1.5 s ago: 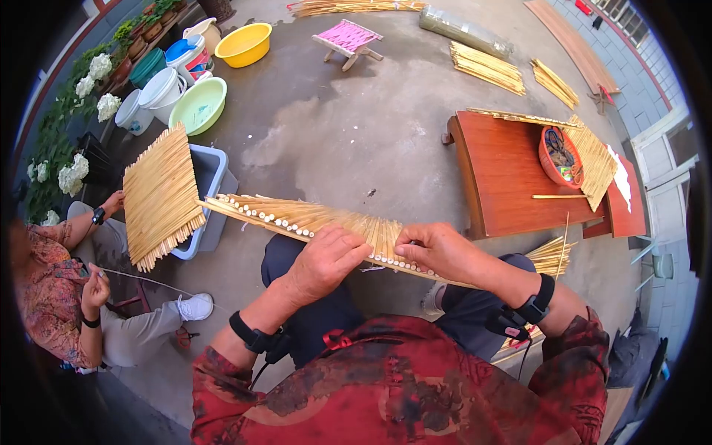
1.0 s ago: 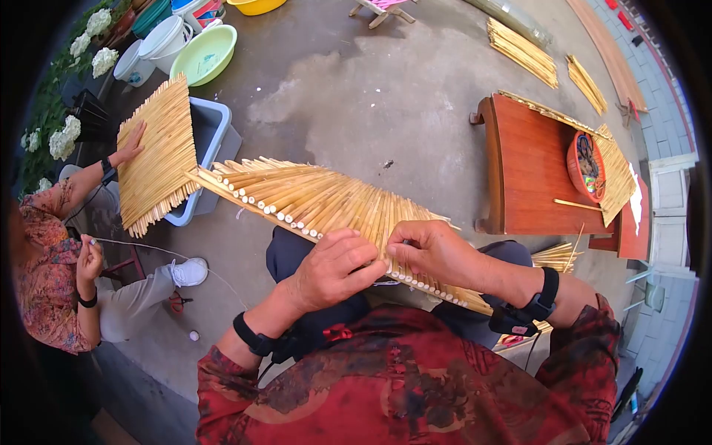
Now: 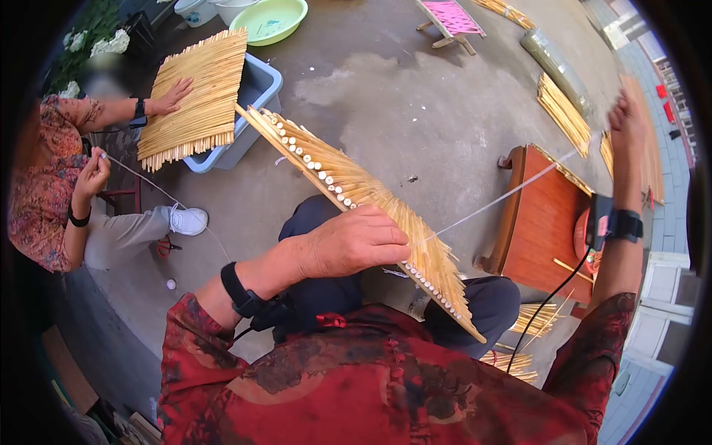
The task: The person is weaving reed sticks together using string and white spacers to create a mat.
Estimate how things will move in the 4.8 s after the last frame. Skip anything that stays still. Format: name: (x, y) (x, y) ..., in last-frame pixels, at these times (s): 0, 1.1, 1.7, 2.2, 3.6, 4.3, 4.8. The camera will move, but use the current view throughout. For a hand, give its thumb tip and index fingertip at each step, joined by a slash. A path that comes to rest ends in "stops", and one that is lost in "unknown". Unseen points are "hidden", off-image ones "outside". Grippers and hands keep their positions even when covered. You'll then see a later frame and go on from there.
woven reed mat: (373, 206) (367, 216) (378, 237) (359, 217) (371, 219) stops
white string with needle: (506, 195) (410, 242) (425, 227) (515, 180) (405, 241) (415, 230) (463, 180)
left hand: (390, 259)/(405, 252) (374, 253)/(378, 244) (387, 207)/(399, 192) (395, 229)/(379, 223) (384, 273)/(383, 270) (380, 252)/(378, 250) (373, 262)/(369, 260)
right hand: (638, 112)/(634, 115) (423, 242)/(426, 240) (441, 227)/(442, 222) (625, 135)/(624, 135) (419, 238)/(417, 233) (430, 224)/(432, 220) (531, 141)/(537, 141)

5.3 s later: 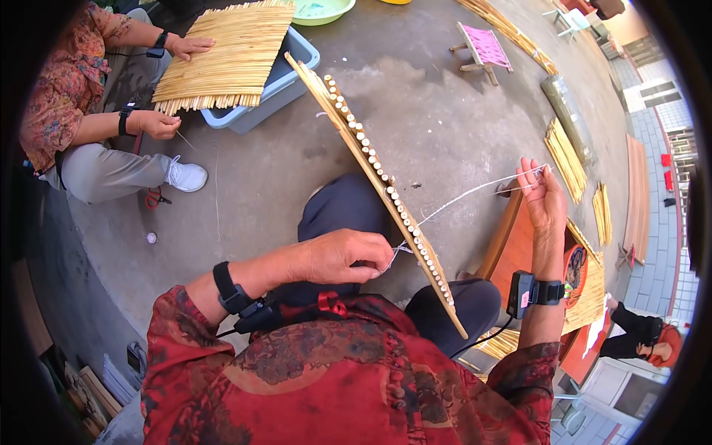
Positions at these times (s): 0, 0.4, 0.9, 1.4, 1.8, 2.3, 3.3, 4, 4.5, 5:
woven reed mat: (389, 202) (391, 201) (394, 204) (398, 201) (391, 184) (392, 185) (396, 190) (401, 169) (414, 207) (453, 173)
white string with needle: (462, 196) (469, 210) (503, 214) (455, 184) (444, 199) (429, 220) (446, 205) (446, 185) (475, 247) (545, 273)
left hand: (373, 279)/(377, 275) (371, 265)/(386, 262) (400, 230)/(416, 227) (399, 236)/(416, 232) (402, 238)/(415, 233) (407, 242)/(421, 236) (408, 249)/(421, 243) (405, 241)/(417, 236) (366, 190)/(392, 174) (464, 133)/(474, 115)
right hand: (545, 167)/(538, 164) (552, 158)/(547, 155) (601, 168)/(598, 169) (520, 179)/(519, 172) (419, 229)/(413, 219) (433, 228)/(433, 228) (481, 197)/(471, 215) (464, 172)/(454, 188) (547, 236)/(541, 230) (569, 299)/(571, 292)

